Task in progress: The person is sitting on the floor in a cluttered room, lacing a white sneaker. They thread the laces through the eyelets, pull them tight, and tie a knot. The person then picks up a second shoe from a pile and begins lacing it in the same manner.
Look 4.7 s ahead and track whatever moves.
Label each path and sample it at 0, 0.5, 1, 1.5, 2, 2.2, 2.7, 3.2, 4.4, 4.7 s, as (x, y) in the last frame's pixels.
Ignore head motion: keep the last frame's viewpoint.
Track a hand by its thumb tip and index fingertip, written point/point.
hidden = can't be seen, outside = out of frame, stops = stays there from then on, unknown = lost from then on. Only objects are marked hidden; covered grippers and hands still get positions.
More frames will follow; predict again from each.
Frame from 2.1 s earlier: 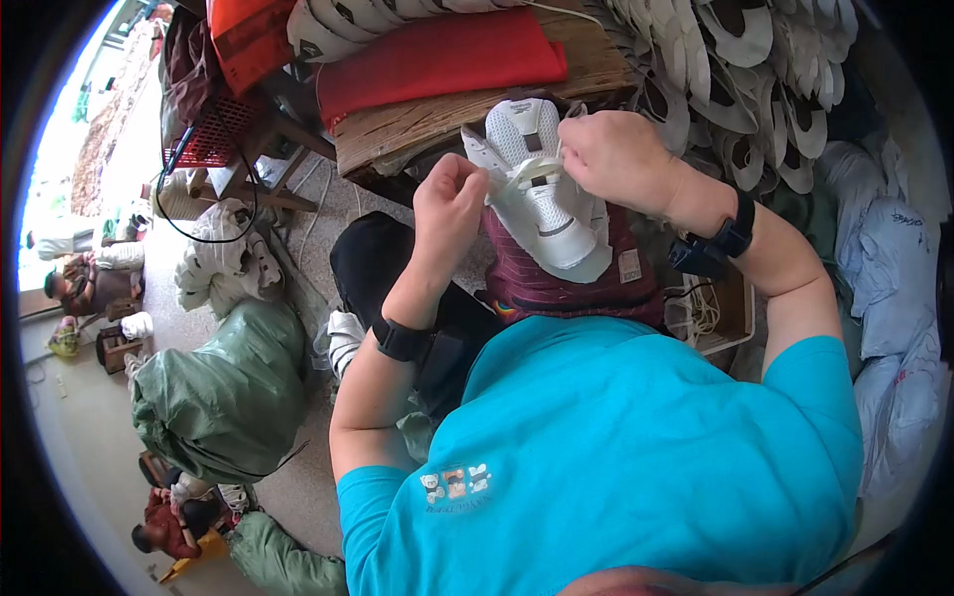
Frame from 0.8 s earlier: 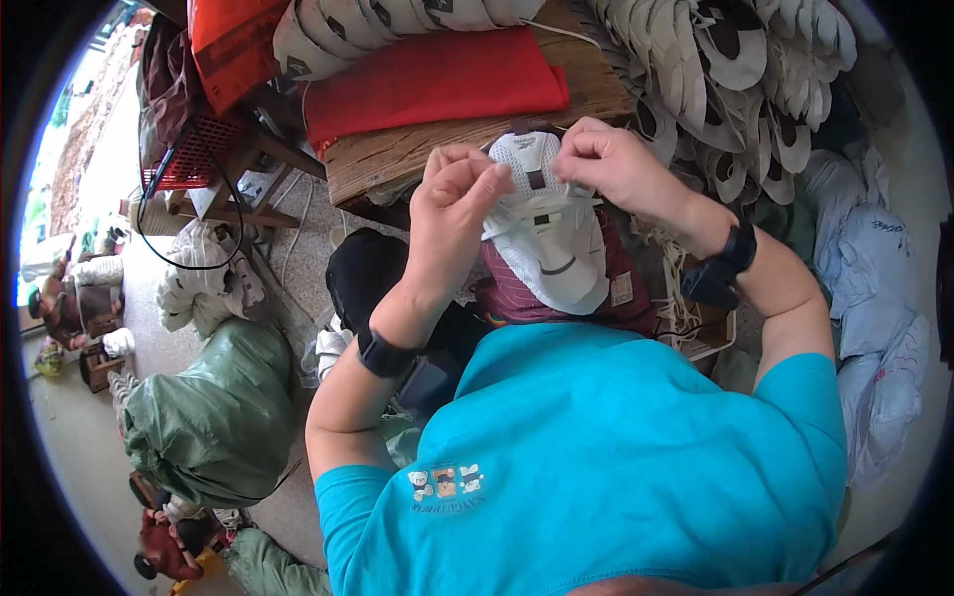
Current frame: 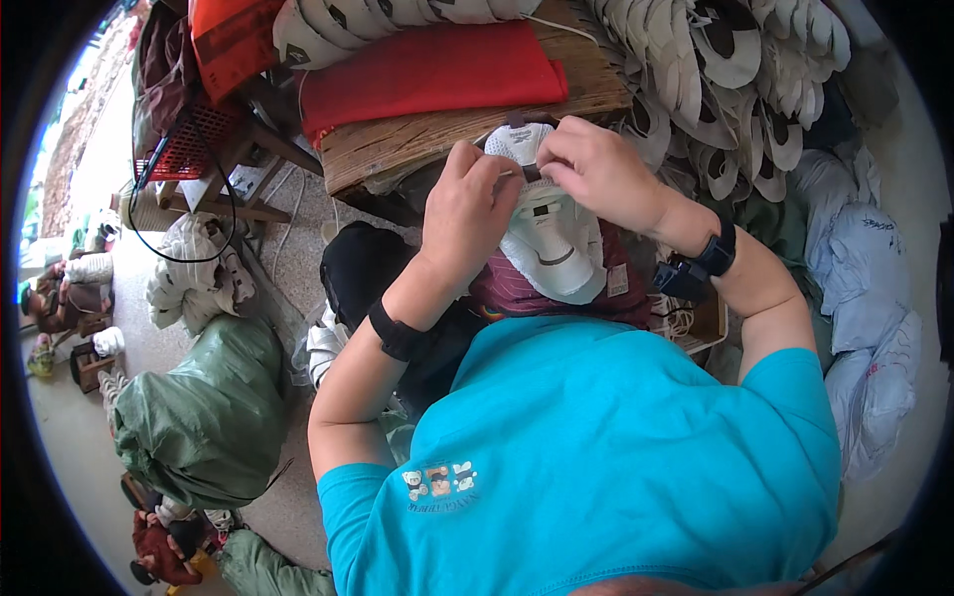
white shoelace: (543, 206) (539, 204) (530, 205) (535, 200) (547, 185) (548, 184) (548, 192) (539, 194) (548, 176) (550, 174)
left hand: (516, 184)/(513, 174) (514, 182)/(508, 173) (490, 179)/(484, 169) (484, 184)/(484, 161) (505, 184)/(506, 153) (514, 178)/(518, 147) (520, 180)/(525, 146) (518, 180)/(515, 174) (504, 195)/(499, 183) (500, 203)/(493, 194)
right hand: (555, 167)/(554, 158) (550, 160)/(545, 143) (531, 170)/(522, 156) (440, 103)/(440, 89) (489, 58)/(489, 54) (493, 51)/(490, 52) (556, 153)/(557, 142) (556, 169)/(561, 159) (696, 57)/(708, 75) (786, 68)/(795, 81)

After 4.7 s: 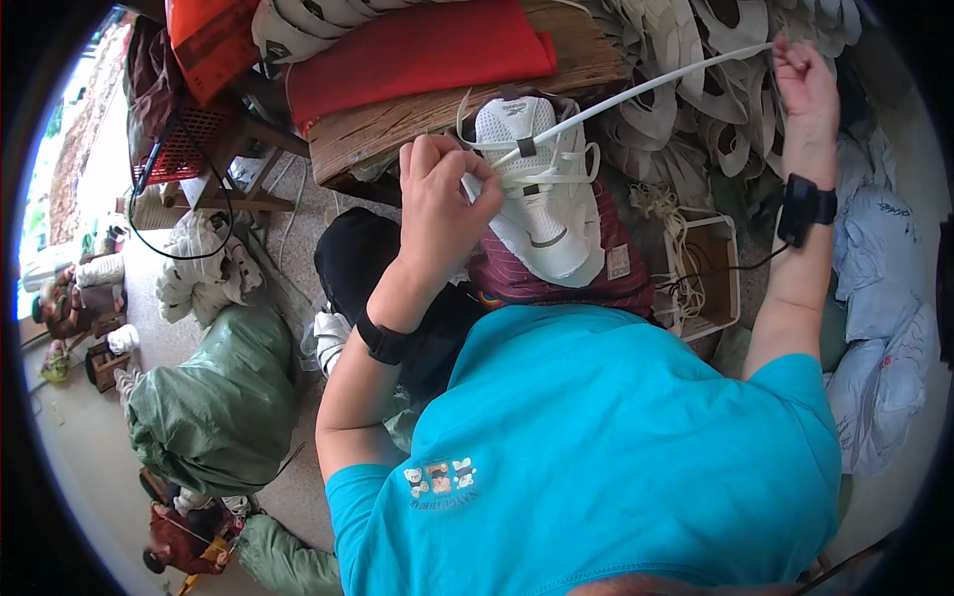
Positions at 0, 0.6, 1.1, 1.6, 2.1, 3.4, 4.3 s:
white shoelace: (543, 152) (532, 169) (530, 174) (515, 163) (515, 164) (514, 168) (514, 176)
left hand: (489, 184)/(480, 175) (480, 150)/(469, 127) (476, 150)/(467, 142) (249, 195)/(244, 196) (261, 201)/(255, 198) (312, 196)/(296, 177) (470, 169)/(459, 187)
right hand: (794, 38)/(804, 53) (578, 140)/(582, 125) (553, 152)/(553, 128) (543, 143)/(549, 161) (566, 161)/(563, 146) (571, 122)/(573, 136) (523, 158)/(536, 148)

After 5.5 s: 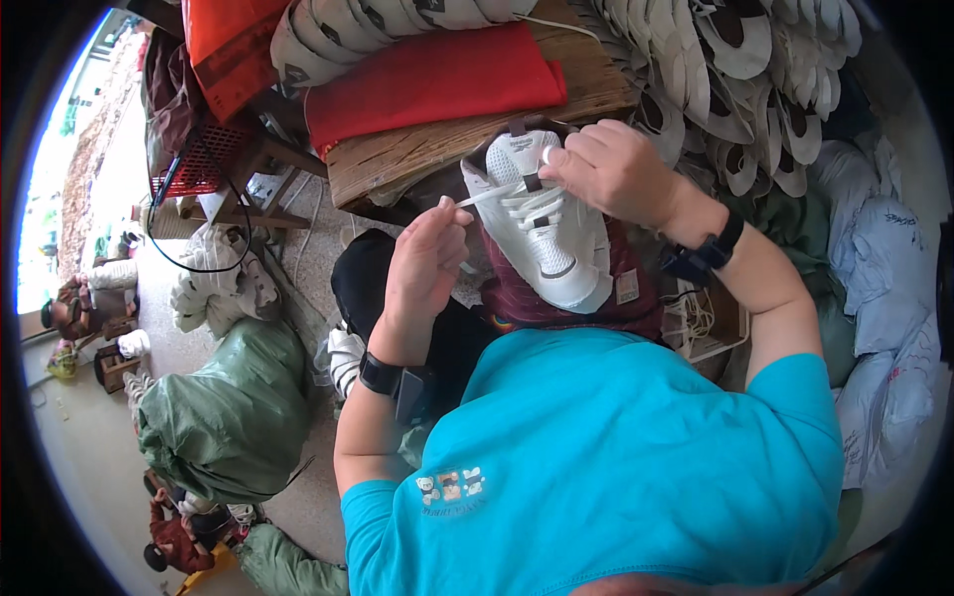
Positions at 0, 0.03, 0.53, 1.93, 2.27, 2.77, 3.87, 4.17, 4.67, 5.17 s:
white sneaker upper: (541, 221) (541, 221) (543, 219) (545, 218) (544, 219) (543, 218) (552, 217) (555, 212) (559, 213) (534, 232)
white shoelace: (526, 200) (526, 200) (530, 197) (537, 197) (534, 195) (533, 201) (540, 200) (552, 193) (555, 189) (518, 206)
left hand: (444, 198)/(462, 221) (444, 199)/(462, 221) (374, 204)/(388, 218) (479, 197)/(484, 203) (467, 192)/(475, 201) (477, 193)/(486, 211) (498, 195)/(497, 168) (504, 177)/(496, 164) (510, 174)/(504, 175) (453, 86)/(469, 81)
right hand: (558, 178)/(557, 166) (560, 175)/(565, 167) (595, 137)/(586, 166) (594, 171)/(585, 159) (589, 171)/(586, 165) (588, 169)/(590, 160) (592, 169)/(576, 149) (594, 171)/(587, 148) (565, 142)/(577, 151) (490, 123)/(488, 148)

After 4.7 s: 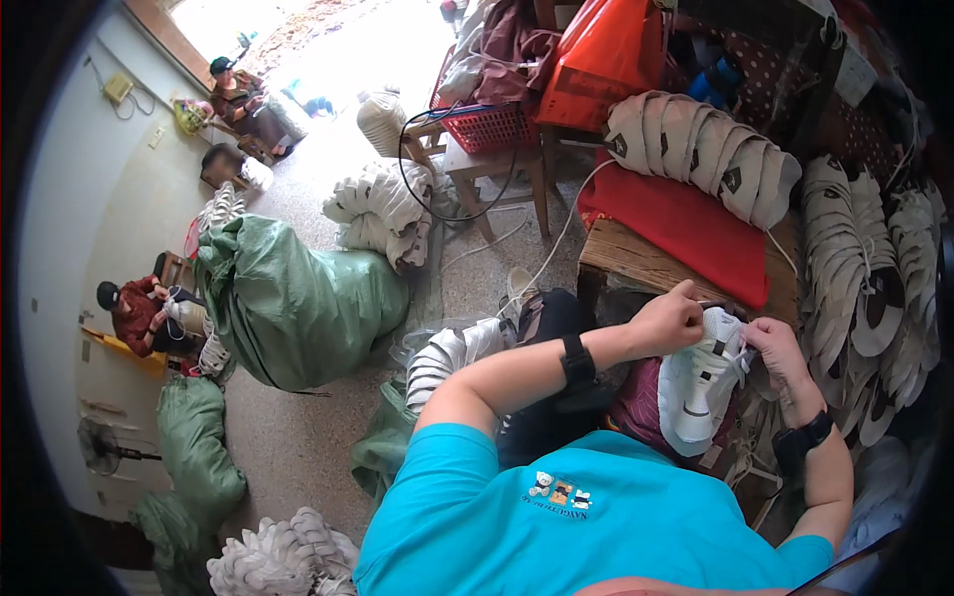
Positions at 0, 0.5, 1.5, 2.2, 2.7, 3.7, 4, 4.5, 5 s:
white shoelace: (715, 361) (725, 354) (689, 341) (717, 349) (709, 354) stops
left hand: (700, 331)/(695, 328) (740, 263)/(744, 265) (688, 250)/(715, 269) (657, 286)/(666, 292) (664, 318)/(660, 324) (673, 317)/(664, 321) (676, 321)/(666, 319) (680, 315)/(670, 311) (682, 313)/(677, 300)
right hand: (741, 334)/(742, 345) (750, 301)/(736, 312) (702, 351)/(696, 341) (798, 321)/(790, 320) (777, 343)/(774, 345) (757, 352)/(759, 335) (750, 354)/(748, 340) (744, 349)/(742, 346) (738, 337)/(740, 340)

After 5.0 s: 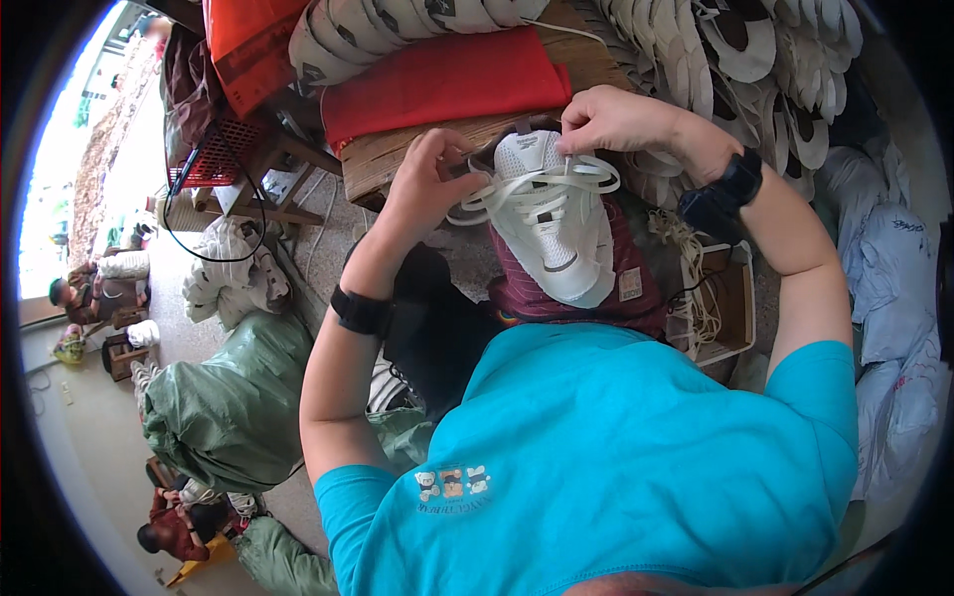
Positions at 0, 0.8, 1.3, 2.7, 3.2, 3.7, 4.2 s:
white sneaker upper: (547, 216) (547, 216) (557, 217) (636, 31) (636, 44) outside outside
left hand: (479, 171)/(467, 162) (489, 90)/(491, 96) (493, 152)/(498, 141) (549, 42)/(549, 27) (534, 26)/(540, 23) (500, 69)/(499, 57) (412, 126)/(417, 122)
right hand: (563, 150)/(573, 149) (525, 91)/(533, 97) (575, 135)/(558, 140) outside/(575, 2) (557, 41)/(547, 35) (535, 8)/outside (524, 21)/(511, 6)

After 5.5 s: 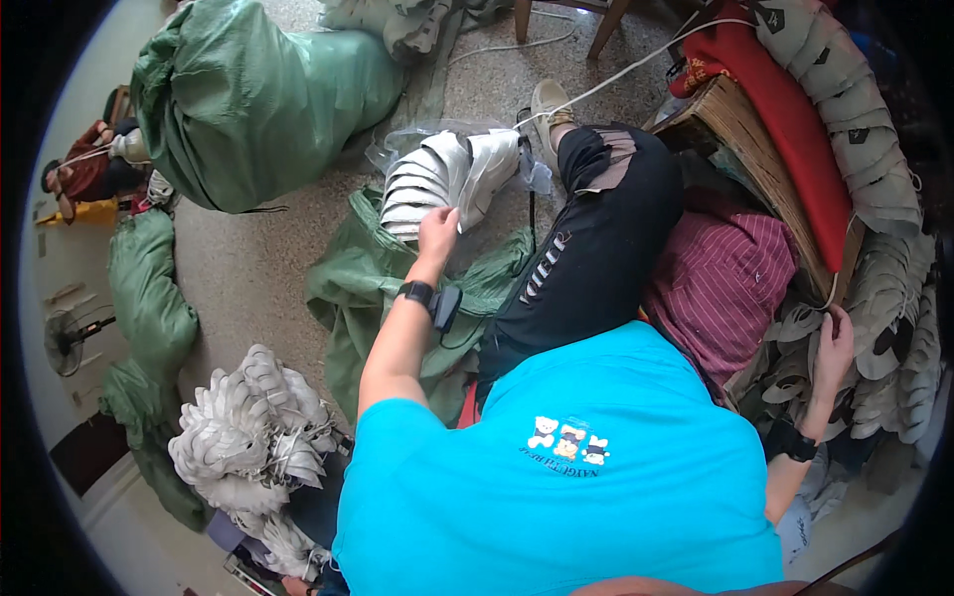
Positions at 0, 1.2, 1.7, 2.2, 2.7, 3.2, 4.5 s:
white sneaker upper: (480, 176) (769, 216) (794, 306) (754, 306) (740, 316) (747, 304) (798, 337)
small white fabric piece: hidden (643, 272) (617, 244) hidden hidden hidden hidden
left hand: (458, 210)/(453, 213) (693, 209)/(707, 190) (635, 217)/(631, 212) (776, 270)/(781, 211) (770, 272)/(767, 213) (765, 273)/(779, 220) (793, 363)/(783, 362)
right hand: (830, 316)/(833, 306) (815, 201)/(764, 159) (848, 309)/(833, 283) (817, 255)/(786, 252) (790, 288)/(795, 263) (734, 349)/(725, 335) (826, 381)/(820, 369)

